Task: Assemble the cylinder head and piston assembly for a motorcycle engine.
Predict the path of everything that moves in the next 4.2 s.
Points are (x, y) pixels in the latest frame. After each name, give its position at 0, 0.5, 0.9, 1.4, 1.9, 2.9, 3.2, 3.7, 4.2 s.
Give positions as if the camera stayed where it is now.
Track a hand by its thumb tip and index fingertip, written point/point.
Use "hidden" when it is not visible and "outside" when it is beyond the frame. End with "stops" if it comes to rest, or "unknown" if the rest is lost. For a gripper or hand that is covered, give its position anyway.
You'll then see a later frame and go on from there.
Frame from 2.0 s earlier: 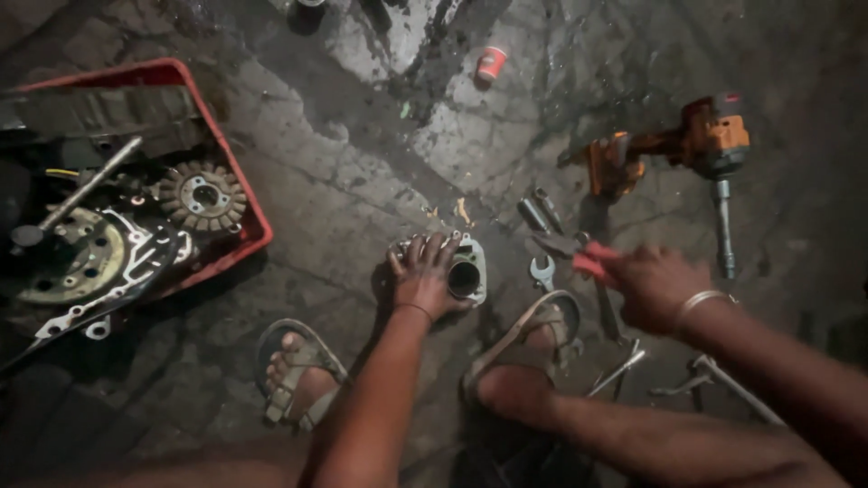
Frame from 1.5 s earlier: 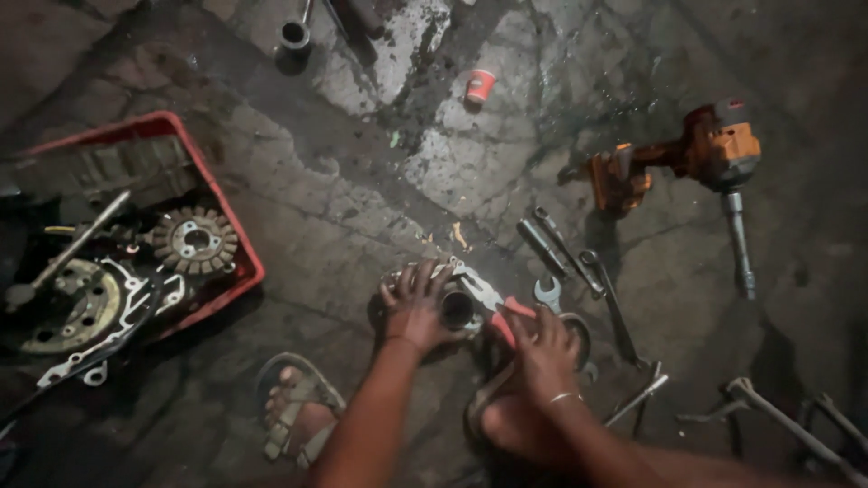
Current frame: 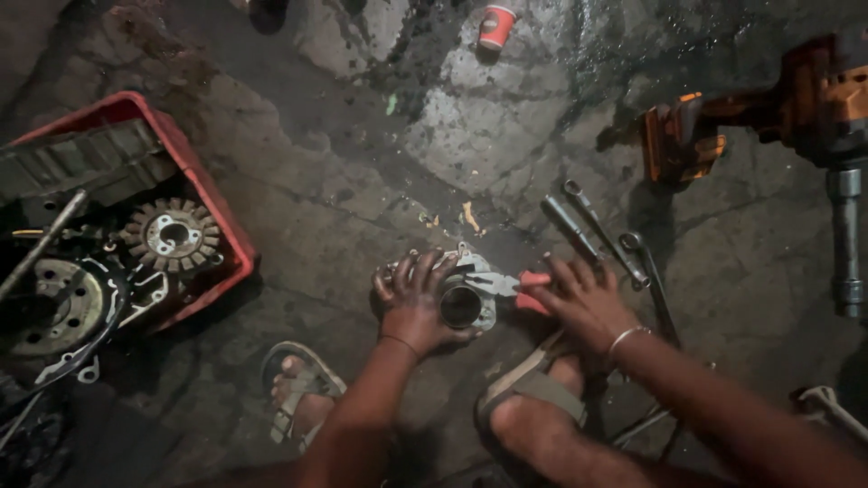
red-handled pliers: (523, 289) (520, 288) (521, 288) (519, 285) (539, 288) (527, 294) (527, 293) (525, 272) (545, 301)
left hand: (475, 340)/(451, 257) (474, 339)/(449, 258) (472, 338)/(450, 256) (468, 340)/(453, 253) (461, 354)/(454, 267) (448, 344)/(458, 258) (446, 344)/(458, 258) (444, 344)/(460, 258) (481, 322)/(446, 240)
right hand: (568, 324)/(526, 287) (569, 326)/(532, 286) (590, 343)/(536, 286) (554, 317)/(520, 280) (581, 298)/(537, 278) (574, 308)/(556, 281) (573, 310)/(551, 278) (579, 280)/(561, 268) (566, 350)/(556, 316)

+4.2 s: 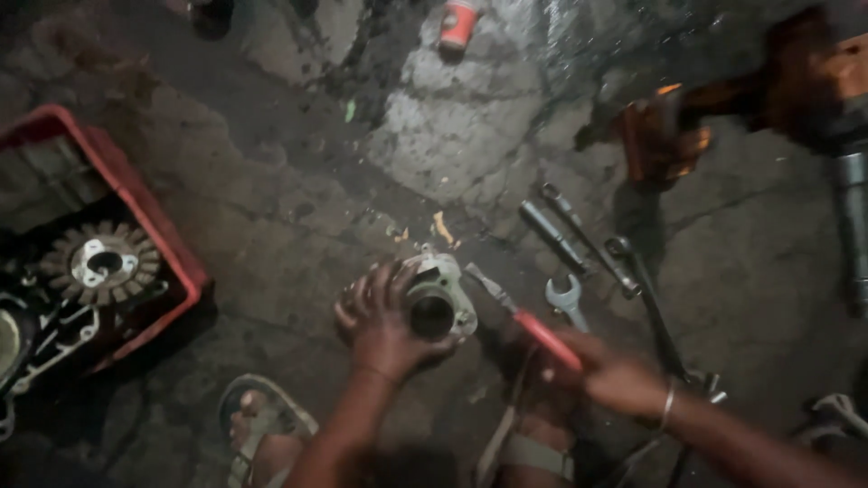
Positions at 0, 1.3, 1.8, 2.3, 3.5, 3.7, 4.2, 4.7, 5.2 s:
finned metal engine cylinder block: (426, 301) (430, 305) (451, 356) (464, 363) (446, 297) (450, 286) (395, 236) (410, 267) (393, 312)
red-handled pliers: (526, 320) (545, 277) stops
left hand: (458, 348)/(414, 262) (409, 292)/(405, 275) (454, 327)/(484, 330) (448, 319)/(483, 323) (430, 261)/(422, 268) (449, 279)/(421, 252) (385, 244)/(360, 233) (396, 282)/(377, 270) (385, 333)/(355, 236)
right hand: (552, 373)/(541, 336) (522, 352)/(531, 286) (503, 397)/(493, 308) (507, 393)/(500, 318) (467, 329)/(480, 273) (471, 324)/(488, 263) (646, 429)/(665, 422) (645, 384)/(651, 365) (704, 380)/(704, 355)

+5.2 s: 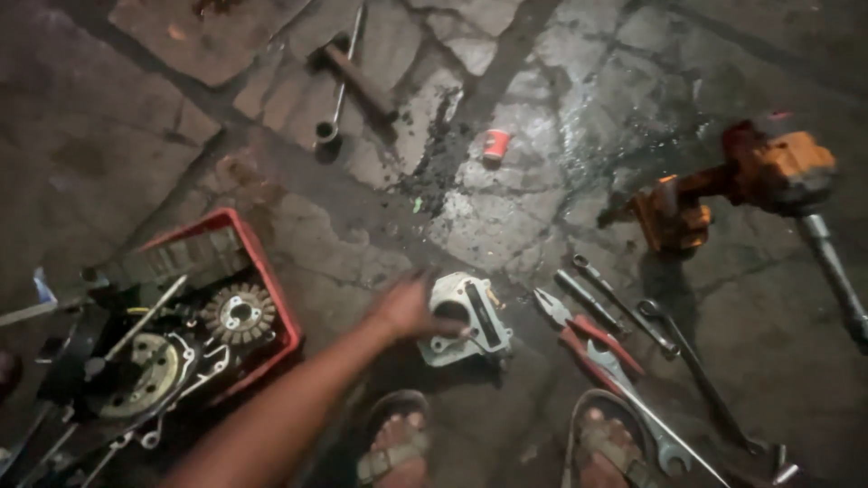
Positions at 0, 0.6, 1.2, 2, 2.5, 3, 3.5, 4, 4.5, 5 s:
finned metal engine cylinder block: (464, 320) (479, 339) (488, 333) (480, 338) (478, 340) (502, 358) (510, 369) stops
long green-handled screwdriver: (671, 434) (621, 424) (605, 419) (538, 383) (481, 336) (554, 403) (600, 454) (588, 443) (568, 436) (575, 440)
left hand: (457, 336)/(440, 262) (489, 359)/(469, 305) (493, 351)/(457, 293) (493, 349)/(455, 290) (480, 343)/(452, 302) (507, 378)/(477, 318) (517, 390)/(482, 332) (516, 387)/(478, 332) (516, 390)/(483, 336) (512, 390)/(476, 333)
right hand: (775, 452)/(770, 425) (702, 475)/(693, 483) (670, 484)/(665, 449) (579, 467)/(575, 418) (519, 371)/(530, 374) (599, 478)/(578, 434) outside/(634, 486) outside/(617, 474) outside/(581, 458) outside/(601, 468)

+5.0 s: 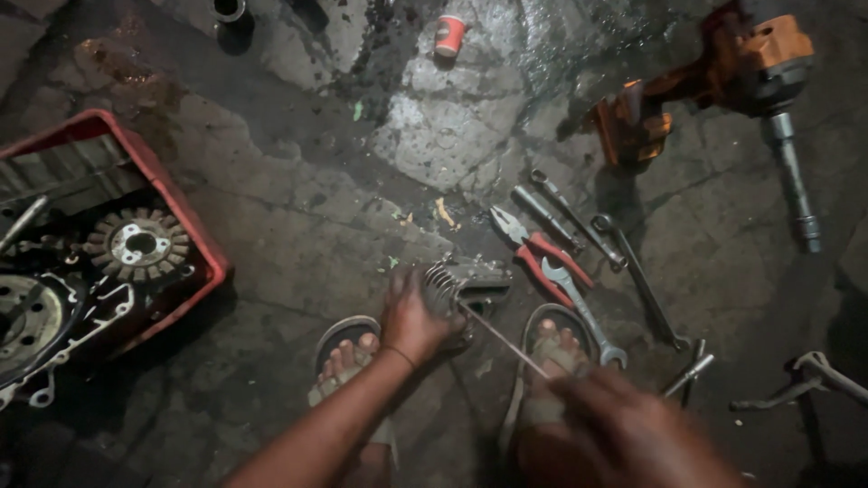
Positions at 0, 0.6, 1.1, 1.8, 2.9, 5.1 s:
finned metal engine cylinder block: (457, 298) (455, 296) (448, 299) (440, 291) (470, 291) (467, 285)
long green-handled screwdriver: (532, 363) (551, 366) (555, 350) (487, 280) (566, 377) hidden
left hand: (462, 319)/(421, 265) (462, 315)/(420, 262) (458, 310)/(423, 264) (442, 294)/(404, 278) (471, 326)/(417, 271) (439, 346)/(424, 309)
right hand: (569, 432)/(557, 386) (602, 426)/(580, 383) (567, 431)/(551, 369) (529, 294)/(509, 297) (630, 430)/(636, 396) unknown

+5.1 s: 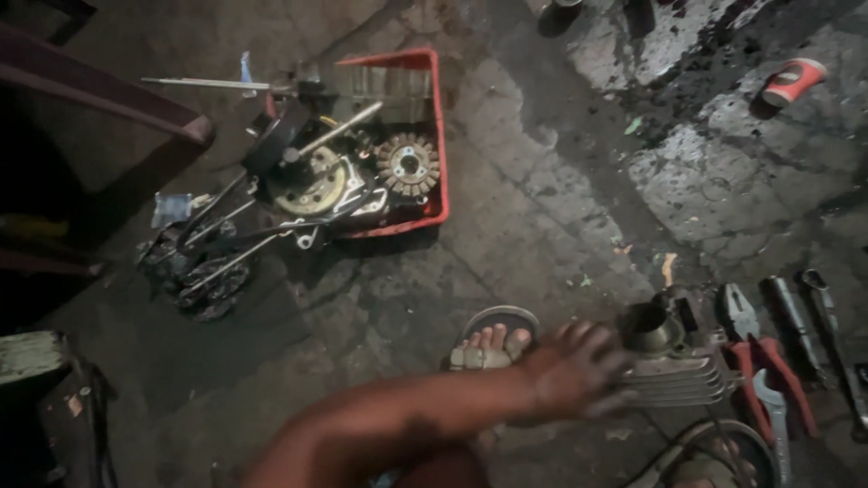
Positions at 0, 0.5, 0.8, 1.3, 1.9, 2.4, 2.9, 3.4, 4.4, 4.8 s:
finned metal engine cylinder block: (670, 357) (675, 345) (677, 339) (681, 330) (661, 354) stops
long green-handled screwdriver: hidden hidden hidden hidden hidden outside hidden hidden hidden (775, 458)
dark L-shaped hex key: hidden hidden hidden hidden (756, 193) (756, 193) (725, 172) (749, 158) hidden hidden
small silver open-ended spanner: hidden hidden hidden hidden outside outside outside outside (821, 279) (821, 279)
left hand: (626, 402)/(626, 357) (594, 132)/(611, 111) outside (624, 47)/(648, 32) (531, 328)/(534, 315) (532, 363)/(526, 356) (654, 170)/(677, 153) (668, 207)/(668, 180) (653, 314)/(651, 292) (662, 295)/(652, 279)

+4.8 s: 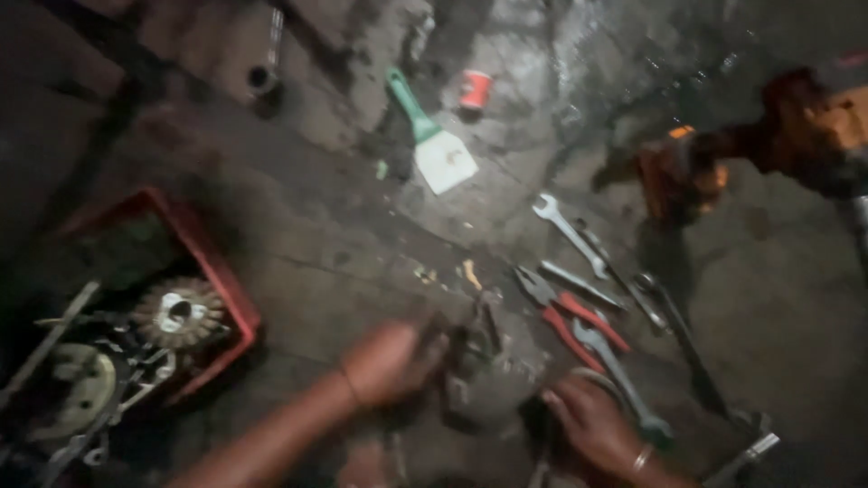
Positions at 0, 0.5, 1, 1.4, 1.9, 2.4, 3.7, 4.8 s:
finned metal engine cylinder block: (491, 369) (477, 362) (459, 356) (462, 353) (476, 357) (487, 373) (450, 348) (440, 336)
long green-handled screwdriver: (597, 413) (551, 396) (516, 393) (510, 390) (530, 403) (551, 406) (528, 367) (569, 328)
dark L-shaped hex key: hidden (423, 332) (400, 332) (392, 331) (376, 349) (381, 347) hidden hidden
left hand: (444, 345)/(436, 327) (411, 331)/(400, 310) (382, 331)/(387, 327) (380, 330)/(386, 327) (388, 345)/(397, 349) (412, 347)/(410, 338) (460, 407)/(400, 392) (460, 396)/(409, 343)
right hand: (551, 400)/(555, 398) (538, 403)/(532, 392) (527, 408)/(522, 394) (526, 409)/(519, 393) (545, 419)/(540, 404) (561, 416)/(558, 404) (557, 395)/(533, 365) (580, 352)/(594, 331)

